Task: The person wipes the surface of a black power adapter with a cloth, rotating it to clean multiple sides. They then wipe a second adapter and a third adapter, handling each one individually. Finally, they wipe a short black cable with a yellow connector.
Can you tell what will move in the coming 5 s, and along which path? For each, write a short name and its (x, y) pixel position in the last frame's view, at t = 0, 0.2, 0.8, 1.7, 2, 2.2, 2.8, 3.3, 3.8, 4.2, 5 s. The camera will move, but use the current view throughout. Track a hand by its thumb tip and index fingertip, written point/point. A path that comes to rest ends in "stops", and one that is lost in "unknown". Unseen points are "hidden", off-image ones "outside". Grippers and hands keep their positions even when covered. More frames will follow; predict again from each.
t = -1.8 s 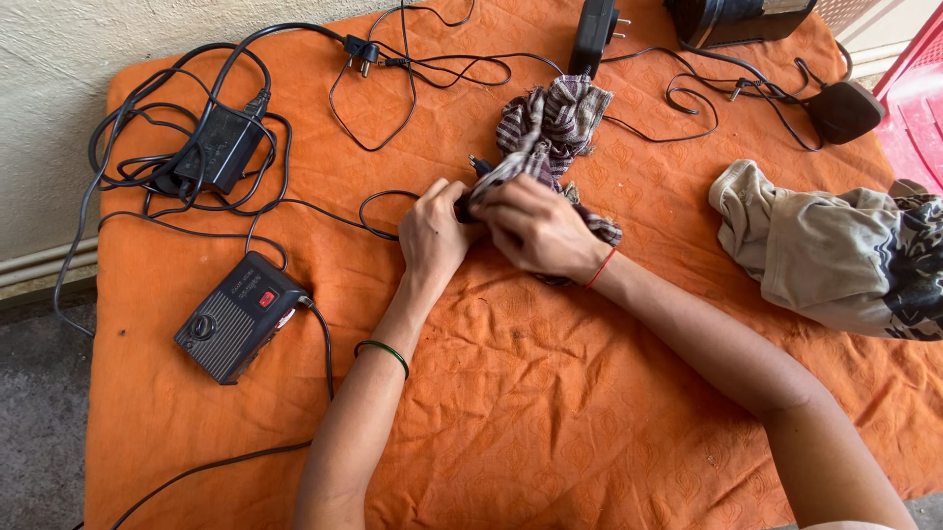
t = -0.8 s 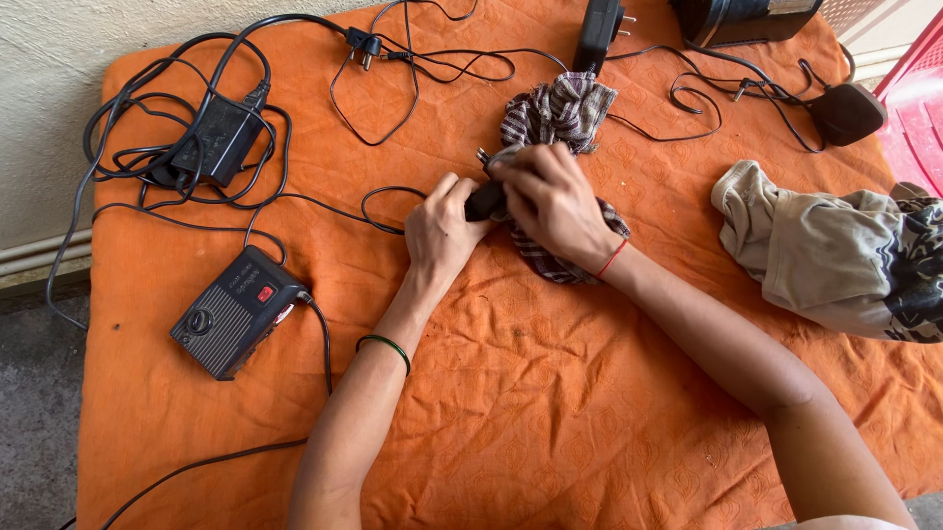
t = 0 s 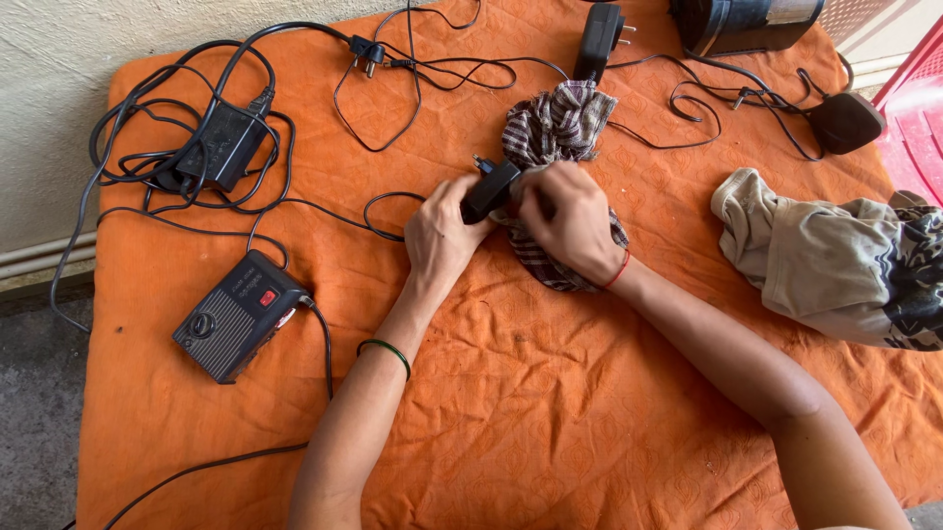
black plug-in power adapter: (489, 191) (492, 182) (486, 187) (499, 187) (507, 182) (507, 194) (508, 187) (506, 205) (502, 215) (502, 214) (498, 197)
left hand: (498, 212)/(472, 184) (503, 203)/(479, 164) (476, 217)/(489, 163) (506, 220)/(488, 168) (496, 223)/(492, 169) (510, 224)/(493, 185) (486, 213)/(491, 194) (509, 228)/(496, 193) (495, 224)/(492, 198) (508, 225)/(494, 198) (505, 220)/(484, 187)
right hand: (532, 191)/(533, 182) (544, 160)/(543, 147) (503, 232)/(492, 219) (521, 175)/(518, 163) (508, 198)/(505, 186) (522, 172)/(521, 161) (499, 231)/(487, 210) (519, 190)/(521, 161) (511, 202)/(513, 176) (514, 197)/(520, 178) (530, 170)/(533, 152)

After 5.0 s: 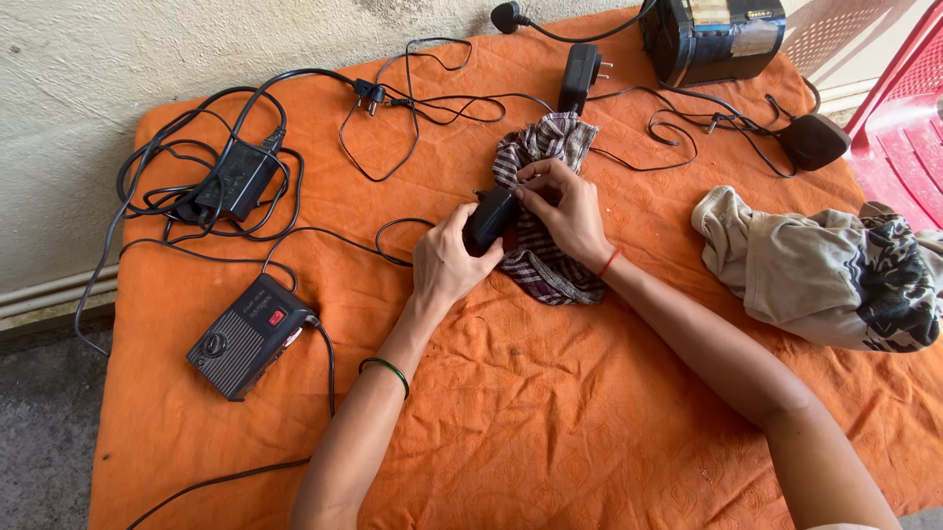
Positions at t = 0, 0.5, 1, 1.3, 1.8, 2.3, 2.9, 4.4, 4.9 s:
black plug-in power adapter: (491, 219) (473, 216) (475, 209) (466, 208) (491, 206) (470, 200) (484, 221) (476, 218) (464, 206)
left hand: (497, 240)/(478, 210) (481, 234)/(469, 210) (489, 234)/(474, 211) (446, 212)/(491, 206) (467, 210)/(503, 218) (448, 206)/(478, 215) (458, 206)/(492, 238) (452, 209)/(477, 244) (437, 208)/(481, 205)
right hand: (519, 193)/(521, 177) (501, 230)/(499, 209) (502, 224)/(495, 208) (496, 241)/(482, 226) (511, 209)/(504, 198) (498, 229)/(489, 219) (512, 209)/(503, 197) (510, 203)/(504, 194) (490, 239)/(483, 227)

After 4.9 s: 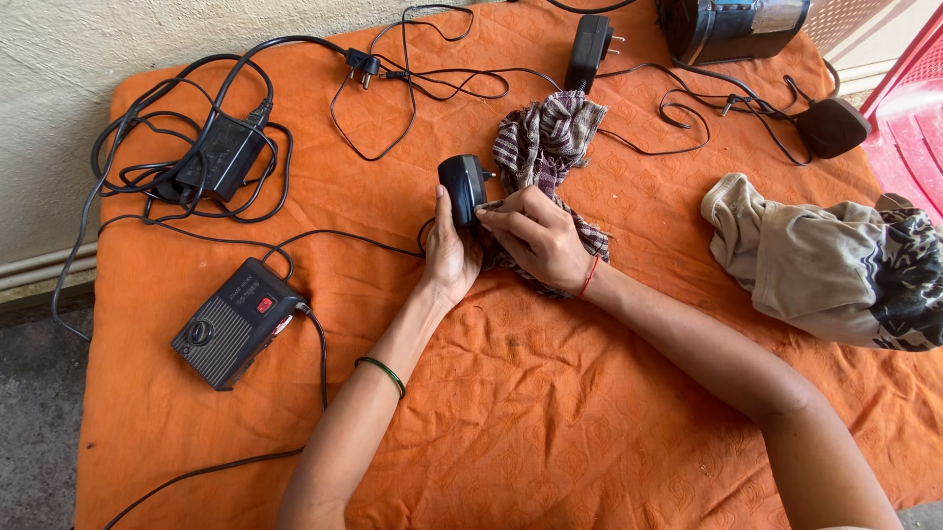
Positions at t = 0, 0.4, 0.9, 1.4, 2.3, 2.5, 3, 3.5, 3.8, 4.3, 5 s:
black plug-in power adapter: (463, 190) (462, 188) (458, 186) (441, 178) (463, 170) (492, 203) (484, 194) (480, 219) (491, 198) stops
purple striped cloth: (544, 159) (542, 162) (544, 148) (546, 173) (526, 103) stops
beige cloth with black print: (827, 264) (827, 264) (827, 264) (827, 264) (883, 262) (902, 253) (735, 242) (736, 240) (726, 238) stops
left hand: (435, 192)/(481, 189) (432, 191)/(479, 187) (428, 191)/(478, 184) (486, 202)/(448, 171) (474, 205)/(444, 177) (487, 220)/(476, 185) (487, 225)/(475, 200) (494, 229)/(478, 206) (475, 228)/(473, 203) (494, 229)/(478, 203) (494, 226)/(476, 204)
right hand: (491, 227)/(484, 214) (491, 247)/(471, 227) (512, 236)/(519, 209) (562, 115)/(572, 71) (760, 131)/(745, 139) (718, 98)/(722, 85) (482, 226)/(475, 208) (490, 207)/(486, 199) (480, 246)/(475, 235) (516, 189)/(517, 178) (510, 174)/(516, 169)

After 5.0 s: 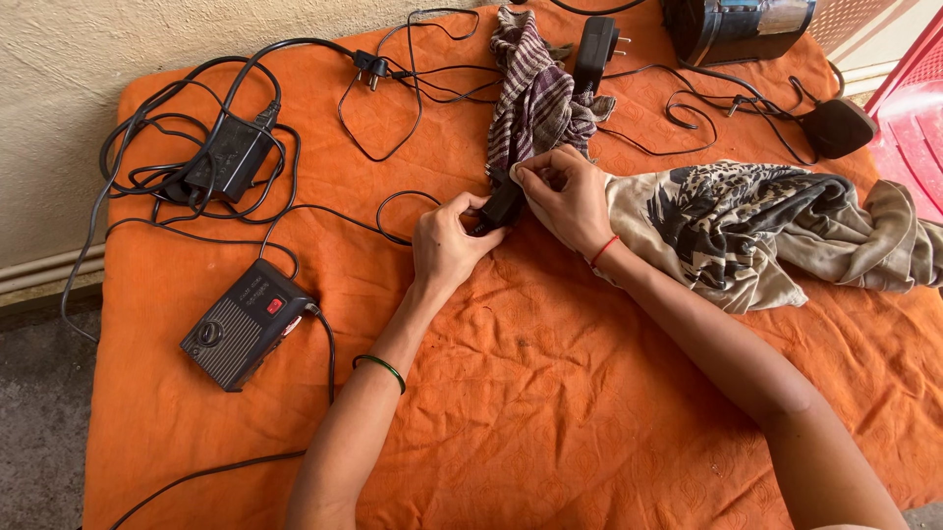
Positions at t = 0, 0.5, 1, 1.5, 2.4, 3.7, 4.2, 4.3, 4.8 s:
black plug-in power adapter: (501, 205) (498, 208) (495, 178) (504, 192) (510, 189) (482, 204) (497, 216) (499, 215) (481, 196)
beige cloth with black print: (744, 228) (752, 230) (752, 229) (753, 230) (759, 234) (758, 235) (750, 230) (752, 232) (768, 233)
left hand: (504, 226)/(486, 204) (506, 224)/(485, 209) (491, 203)/(478, 169) (515, 213)/(496, 172) (496, 224)/(495, 179) (507, 221)/(471, 180) (509, 235)/(491, 186) (509, 235)/(495, 184) (507, 207)/(474, 161)
right hand: (520, 174)/(526, 169) (534, 165)/(525, 161) (509, 215)/(508, 192) (534, 171)/(530, 152) (512, 242)/(486, 214) (516, 187)/(511, 182) (513, 193)/(507, 184) (517, 189)/(512, 181) (523, 178)/(517, 169)

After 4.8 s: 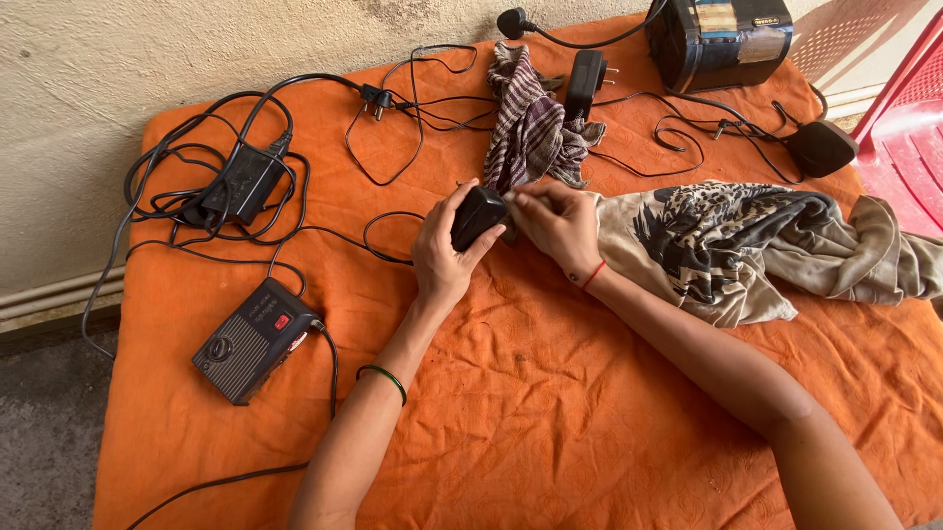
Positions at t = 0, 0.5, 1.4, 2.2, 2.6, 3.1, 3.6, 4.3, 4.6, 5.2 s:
black plug-in power adapter: (477, 216) (474, 221) (485, 239) (470, 235) (485, 234) (477, 214) (488, 209) (469, 210) (478, 218) (468, 220)
left hand: (502, 226)/(470, 184) (499, 234)/(467, 206) (455, 221)/(485, 208) (432, 215)/(477, 213) (452, 220)/(496, 217) (439, 210)/(464, 179) (465, 210)/(476, 177) (442, 205)/(474, 187) (455, 212)/(483, 209) (437, 208)/(485, 196)
right hand: (518, 199)/(512, 190) (525, 211)/(510, 199) (513, 231)/(503, 226) (500, 250)/(485, 244) (508, 237)/(501, 236) (488, 256)/(481, 244) (488, 250)/(481, 244) (508, 236)/(501, 219) (498, 228)/(492, 222) (492, 269)/(477, 252)

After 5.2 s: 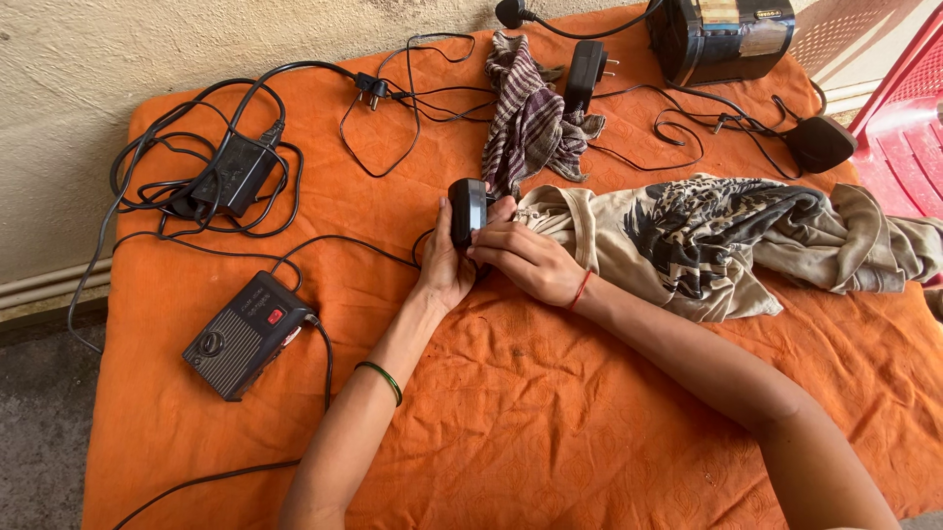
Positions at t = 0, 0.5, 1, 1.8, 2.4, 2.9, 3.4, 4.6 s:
black plug-in power adapter: (467, 213) (465, 214) (486, 230) (482, 227) (481, 229) (479, 225) (485, 226) (481, 239)
left hand: (437, 201)/(485, 190) (436, 191)/(490, 182) (460, 206)/(498, 222) (456, 206)/(490, 222) (454, 204)/(489, 224) (452, 201)/(487, 225) (456, 208)/(495, 216) (455, 204)/(497, 210)
right hand: (492, 264)/(477, 247) (494, 246)/(497, 235) (515, 199)/(519, 191) (510, 219)/(503, 216) (496, 244)/(489, 241) (494, 246)/(489, 244) (504, 228)/(500, 222) (519, 215)/(519, 211)

